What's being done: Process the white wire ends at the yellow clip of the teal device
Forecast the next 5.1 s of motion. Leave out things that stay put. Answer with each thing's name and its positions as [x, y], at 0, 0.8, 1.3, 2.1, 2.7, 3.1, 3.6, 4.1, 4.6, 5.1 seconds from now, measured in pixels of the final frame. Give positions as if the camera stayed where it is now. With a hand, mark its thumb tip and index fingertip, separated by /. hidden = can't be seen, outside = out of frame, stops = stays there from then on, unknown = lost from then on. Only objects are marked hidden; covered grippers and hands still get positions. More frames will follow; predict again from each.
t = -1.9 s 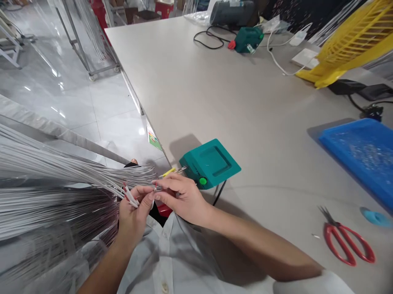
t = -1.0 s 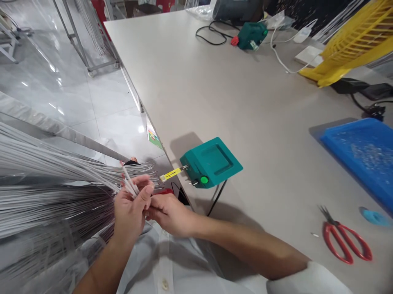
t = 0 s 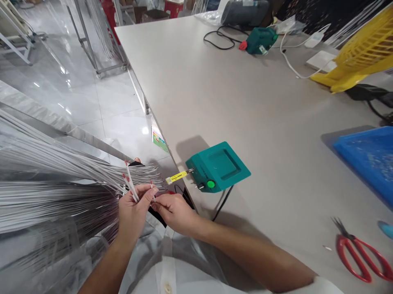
small bunch of white wires: [134, 194] [138, 199] [141, 202] [139, 200] [135, 198] [138, 199] [135, 200] [133, 202] [143, 205] [137, 202]
black probe with cable: [181, 189] [181, 194] [182, 198] [183, 206] [183, 212] [184, 207] [186, 200] stops
left hand: [154, 190]/[151, 187] [158, 195]/[160, 196] [163, 202]/[162, 206] [161, 198]/[163, 198] [157, 194]/[158, 193] [162, 197]/[163, 199] [158, 197]/[159, 197] [156, 197]/[157, 198] [164, 202]/[165, 205] [157, 197]/[158, 195]
right hand: [156, 203]/[153, 212] [165, 187]/[161, 196] [162, 201]/[161, 205] [164, 193]/[162, 200] [171, 201]/[166, 199] [164, 189]/[163, 199] [170, 196]/[167, 195] [169, 198]/[166, 202] [165, 198]/[164, 201] [171, 196]/[169, 197]

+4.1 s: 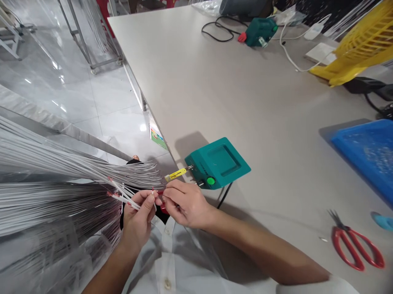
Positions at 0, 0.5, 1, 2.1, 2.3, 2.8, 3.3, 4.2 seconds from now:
small bunch of white wires: [131, 202] [141, 204] [136, 201] [146, 203] [146, 198] [145, 192] [151, 191] [134, 198]
black probe with cable: [185, 198] [184, 198] [183, 199] [196, 222] [181, 202] [180, 200] [180, 201] [186, 197]
left hand: [154, 196]/[156, 197] [163, 200]/[164, 203] [156, 195]/[157, 193] [165, 197]/[160, 187] [164, 190]/[160, 177] [165, 185]/[161, 174] [168, 184]/[163, 173] [155, 191]/[155, 193]
right hand: [168, 197]/[165, 201] [164, 197]/[163, 199] [170, 194]/[168, 196] [176, 191]/[178, 192] [187, 177]/[179, 167] [186, 171]/[184, 174] [185, 170]/[180, 168] [171, 191]/[162, 185]

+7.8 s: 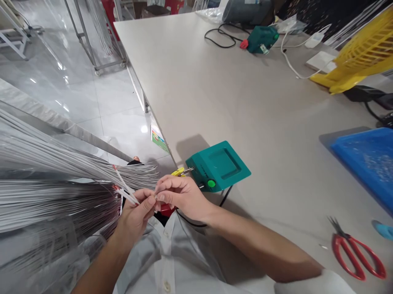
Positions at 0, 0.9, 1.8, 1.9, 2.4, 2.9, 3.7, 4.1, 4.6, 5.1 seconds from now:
small bunch of white wires: [132, 197] [136, 201] [133, 200] [137, 202] [149, 209] [142, 203] [146, 194] [152, 193] stops
left hand: [155, 196]/[156, 203] [160, 196]/[162, 199] [156, 193]/[158, 194] [160, 196]/[162, 195] [158, 202]/[162, 197] [161, 200]/[162, 198] [164, 188]/[161, 175] [168, 186]/[161, 174] stops
right hand: [158, 195]/[159, 198] [162, 192]/[157, 196] [171, 194]/[164, 189] [166, 197]/[161, 190] [168, 197]/[169, 204] [169, 199]/[164, 196] [186, 172]/[181, 171] [188, 169]/[185, 178] [190, 169]/[185, 179] [186, 172]/[179, 169]

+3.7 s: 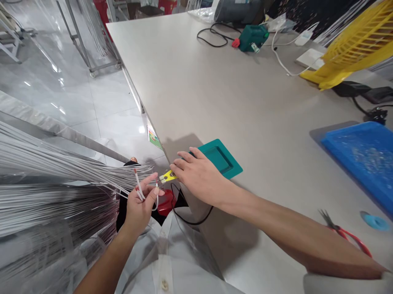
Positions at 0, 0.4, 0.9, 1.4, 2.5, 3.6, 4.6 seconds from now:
small bunch of white wires: [141, 194] [147, 193] [149, 191] [147, 192] [130, 202] [137, 189] [135, 202]
black probe with cable: [173, 203] [173, 201] [174, 201] [173, 202] [172, 213] [173, 195] [176, 195]
left hand: [158, 188]/[156, 175] [162, 186]/[156, 175] [164, 186]/[157, 174] [163, 186]/[157, 175] [155, 199]/[154, 200] [145, 190]/[149, 184] [153, 196]/[155, 196]
right hand: [179, 171]/[175, 171] [181, 168]/[179, 177] [183, 168]/[178, 178] [180, 171]/[173, 169] [157, 195]/[154, 198] [159, 190]/[161, 201] [164, 189]/[164, 197]

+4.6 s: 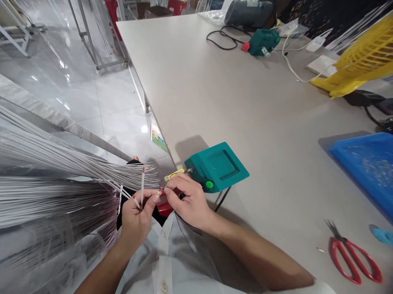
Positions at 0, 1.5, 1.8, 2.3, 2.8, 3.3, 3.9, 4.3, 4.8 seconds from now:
small bunch of white wires: [140, 200] [137, 197] [138, 196] [140, 198] [142, 203] [139, 199] [146, 201] [145, 192] [150, 191]
black probe with cable: [181, 196] hidden hidden hidden hidden [188, 200] [181, 202] [177, 203] [178, 203]
left hand: [157, 195]/[159, 196] [159, 197]/[158, 199] [161, 199]/[161, 200] [163, 197]/[163, 201] [161, 198]/[164, 198] [157, 196]/[160, 195] [160, 196]/[160, 196] [160, 189]/[155, 174] [166, 186]/[160, 172]
right hand: [169, 189]/[169, 197] [160, 192]/[159, 197] [162, 192]/[161, 199] [163, 192]/[163, 201] [168, 194]/[163, 193] [174, 196]/[168, 192] [174, 200]/[178, 204] [187, 174]/[176, 166] [186, 172]/[183, 181]

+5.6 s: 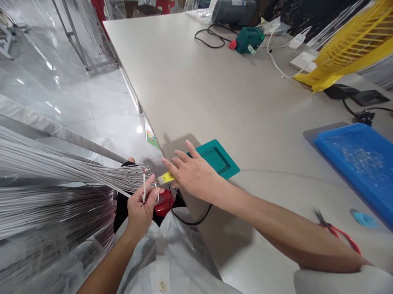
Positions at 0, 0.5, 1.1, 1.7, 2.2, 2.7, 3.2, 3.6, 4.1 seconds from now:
small bunch of white wires: [144, 194] [126, 197] [132, 201] [134, 190] [126, 189] [123, 198] [134, 201] [129, 202] [127, 206]
black probe with cable: [171, 203] [174, 198] [175, 218] hidden hidden hidden [170, 199] stops
left hand: [158, 190]/[153, 176] [146, 192]/[147, 193] [154, 200]/[153, 203] [141, 191]/[144, 184] [129, 186]/[132, 180] [142, 193]/[141, 188] [152, 199]/[151, 197] [148, 198]/[149, 201] [147, 204]/[147, 213]
right hand: [173, 180]/[163, 161] [162, 193]/[154, 186] [156, 200]/[153, 201] [141, 208]/[141, 218] [145, 202]/[143, 213] [152, 197]/[144, 195] [156, 192]/[150, 198] [160, 192]/[152, 192] [152, 205]/[150, 208]

